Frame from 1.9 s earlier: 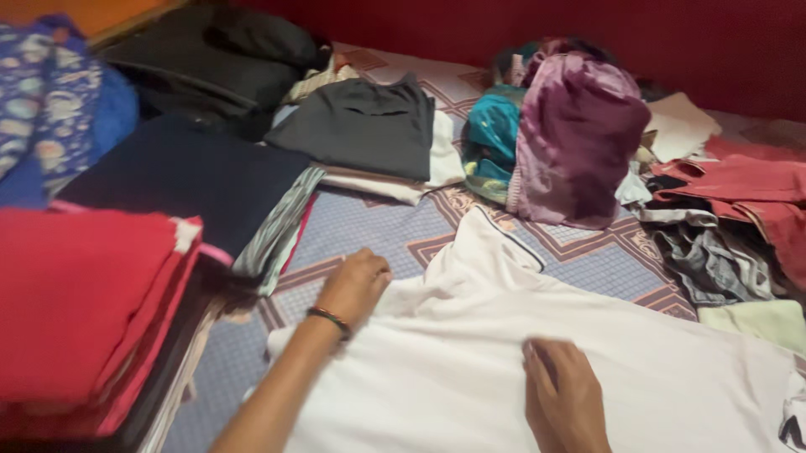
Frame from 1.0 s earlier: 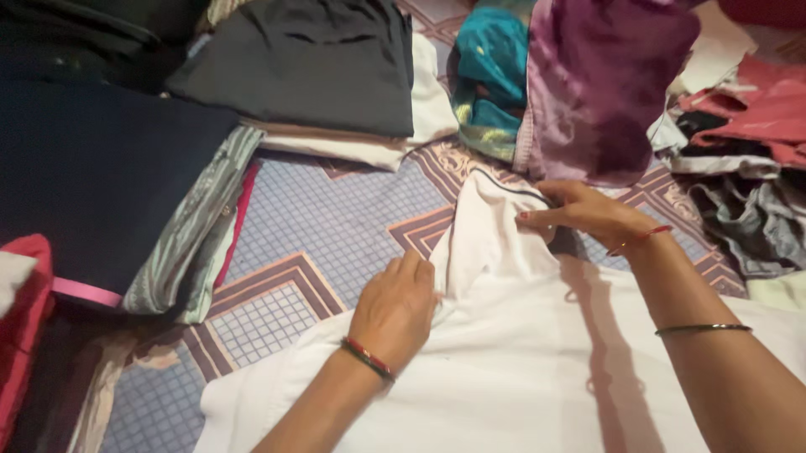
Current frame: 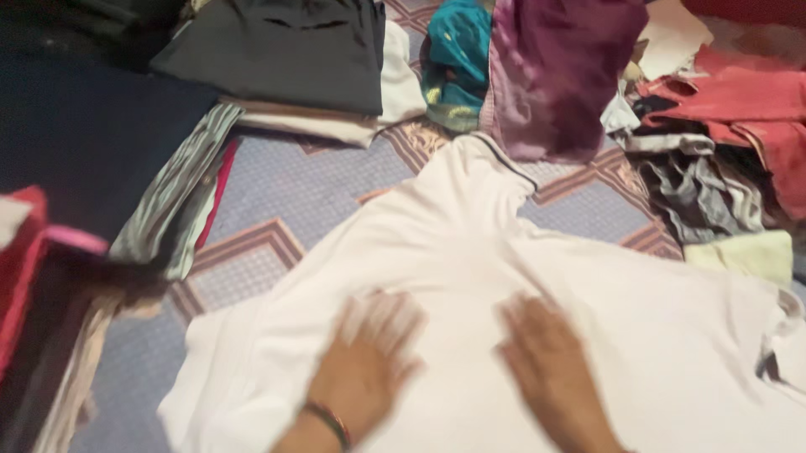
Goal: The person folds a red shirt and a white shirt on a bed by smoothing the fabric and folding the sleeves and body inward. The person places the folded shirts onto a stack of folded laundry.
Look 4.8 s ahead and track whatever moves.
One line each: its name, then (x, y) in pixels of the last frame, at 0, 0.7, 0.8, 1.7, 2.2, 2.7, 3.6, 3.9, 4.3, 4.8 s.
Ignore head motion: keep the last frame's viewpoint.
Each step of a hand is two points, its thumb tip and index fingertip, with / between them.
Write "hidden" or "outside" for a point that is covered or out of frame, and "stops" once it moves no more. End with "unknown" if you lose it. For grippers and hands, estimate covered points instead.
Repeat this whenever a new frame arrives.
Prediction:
white polo shirt: (491, 359) (529, 389) (529, 398) (464, 392) (432, 349) (432, 349) (436, 332) (448, 346) (456, 356) (456, 365)
left hand: (422, 362)/(423, 310) (213, 402)/(200, 407) (197, 428)/(181, 399) outside outside outside (637, 307)/(636, 270) (638, 285)/(639, 256) (627, 266)/(622, 225) (462, 240)/(449, 232)
right hand: (495, 353)/(497, 308) outside outside outside outside outside outside (782, 332)/(789, 300) (788, 307)/outside outside

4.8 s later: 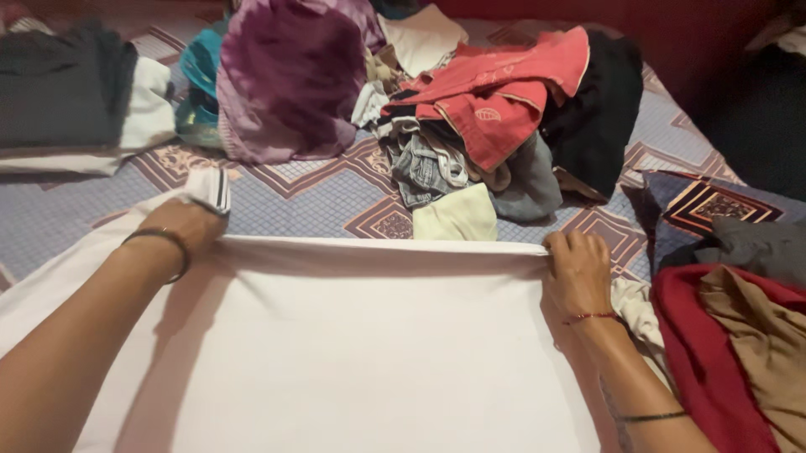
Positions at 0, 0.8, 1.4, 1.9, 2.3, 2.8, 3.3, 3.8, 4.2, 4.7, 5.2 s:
white polo shirt: (315, 359) (260, 434) (263, 430) (272, 423) (330, 379) (368, 379) (363, 433) (369, 425) (369, 401) (373, 412) (342, 411)
left hand: (216, 236)/(210, 232) outside/(177, 409) (337, 358)/(329, 313) (52, 415)/outside outside (39, 284)/(15, 259) outside outside (30, 406)/(57, 399) (32, 391)/(49, 335) (155, 365)/(144, 317)
right hand: (551, 264)/(546, 247) outside/(526, 422) (529, 362)/(554, 328) outside/(221, 414) (261, 435)/(249, 407) (261, 406)/(263, 372) outside outside (194, 418)/(209, 368) (204, 393)/(206, 355) (192, 393)/(200, 351)

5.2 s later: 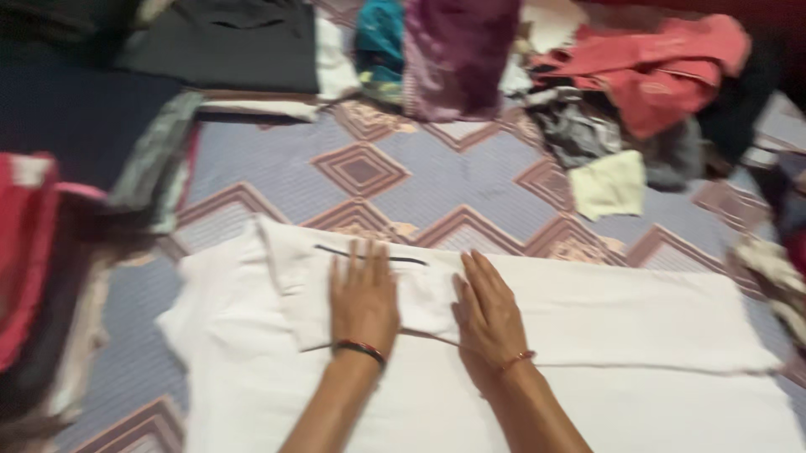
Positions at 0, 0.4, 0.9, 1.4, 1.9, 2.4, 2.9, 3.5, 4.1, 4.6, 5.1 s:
white polo shirt: (460, 359) (414, 358) (432, 364) (483, 356) (483, 379) (469, 390) (452, 373) (426, 343) (425, 329) (472, 341) (478, 337)
left hand: (403, 282)/(390, 247) (468, 315)/(462, 273) (468, 357)/(488, 334) (532, 317)/(532, 294) (552, 316)/(540, 280) (590, 412)/(588, 365) outside outside/(403, 434) (383, 304)/(389, 296) (571, 360)/(581, 328) (582, 344)/(573, 303)
right hand: (457, 297)/(459, 268) (611, 326)/(627, 307) (721, 379)/(713, 352) (598, 334)/(592, 305) (684, 310)/(699, 288) (655, 381)/(675, 354) outside outside (726, 357)/(724, 344) (596, 362)/(596, 328) (704, 356)/(704, 329)

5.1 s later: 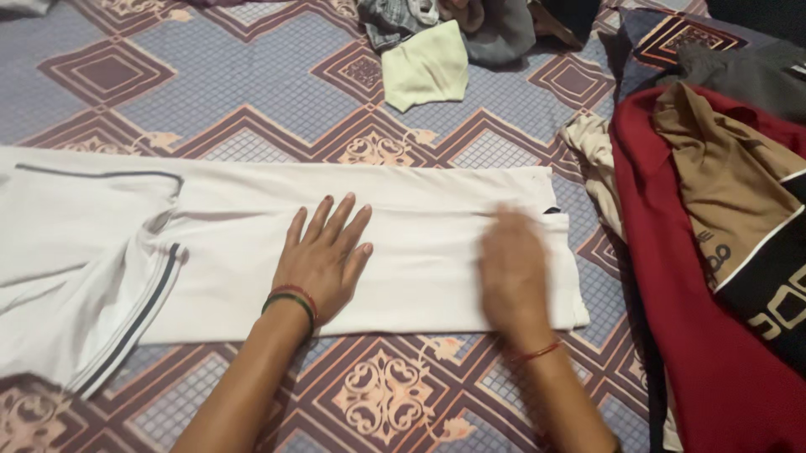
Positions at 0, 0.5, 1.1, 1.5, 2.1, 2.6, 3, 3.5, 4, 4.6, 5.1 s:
white polo shirt: (233, 252) (259, 278) (216, 278) (196, 253) (209, 243) (208, 244) (196, 253) (182, 247) (186, 257) (239, 260) (260, 253)
left hand: (365, 247)/(364, 206) (188, 304)/(196, 273) outside outside (55, 203)/(86, 217) (29, 185)/(29, 173) (25, 239)/(6, 201) (162, 281)/(165, 240) (263, 244)/(266, 216) (317, 225)/(320, 209) (394, 239)/(390, 199)
right hand: (490, 246)/(498, 218) (356, 267)/(352, 237) (100, 325)/(88, 298) (124, 91)/(149, 87) (176, 243)/(195, 233) (164, 260)/(175, 251) (147, 267)/(167, 253) (248, 283)/(251, 255) (443, 259)/(440, 233) (500, 219)/(502, 200) (524, 239)/(569, 214)

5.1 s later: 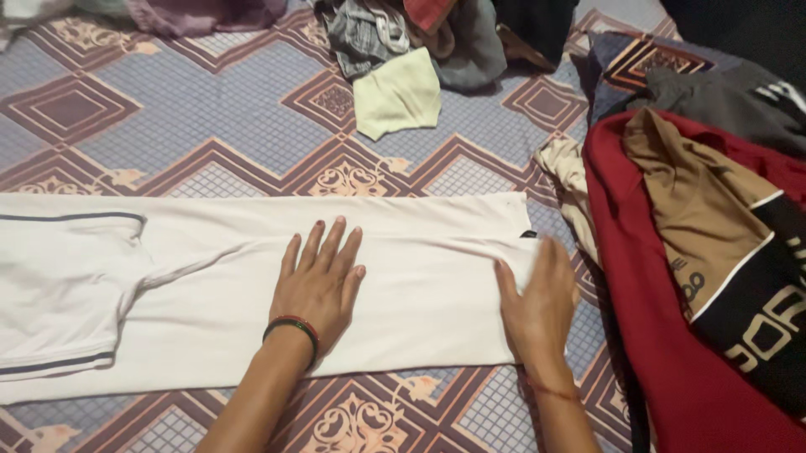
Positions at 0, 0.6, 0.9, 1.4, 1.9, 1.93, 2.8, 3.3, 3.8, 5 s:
white polo shirt: (220, 289) (97, 299) (77, 298) (80, 285) (80, 275) (79, 277) (15, 281) (61, 286) (70, 276) (4, 271)
left hand: (360, 271)/(356, 229) (274, 254)/(296, 230) (185, 248)/(204, 231) outside/(20, 232) outside outside (30, 241)/(28, 198) outside outside outside
right hand: (495, 266)/(538, 240) (312, 277)/(333, 222) (231, 294)/(241, 254) (102, 313)/(110, 269) (43, 305)/(54, 256) (44, 303)/(55, 255) (79, 247)/(93, 200) (263, 216)/(293, 192) (164, 219)/(189, 185) (225, 291)/(201, 274)

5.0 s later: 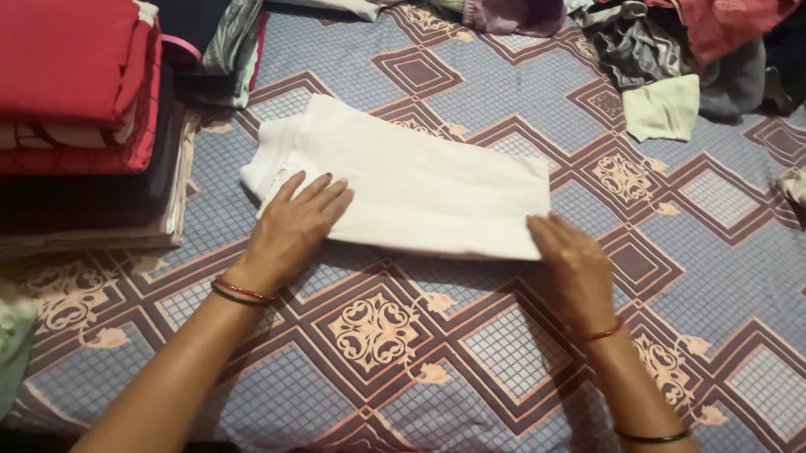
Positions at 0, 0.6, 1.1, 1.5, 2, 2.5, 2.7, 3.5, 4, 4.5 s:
white polo shirt: (403, 189) (414, 238) (414, 241) (390, 222) (630, 193) (701, 175) (563, 259) (576, 224) (586, 238) (593, 240)
left hand: (318, 216)/(351, 188) (425, 249)/(441, 217) (381, 192)/(369, 160) (533, 197)/(509, 216) (705, 76)/(697, 91) (613, 92)/(612, 82) (411, 215)/(412, 210) (491, 280)/(484, 236) (477, 294)/(489, 264) (426, 280)/(449, 236)
right hand: (540, 239)/(527, 221) (517, 272)/(526, 244) (549, 254)/(590, 231) (515, 230)/(506, 198) (710, 122)/(670, 101) (730, 171)/(714, 142) (606, 271)/(604, 237) (614, 307)/(616, 258) (653, 313)/(650, 284) (683, 324)/(678, 277)

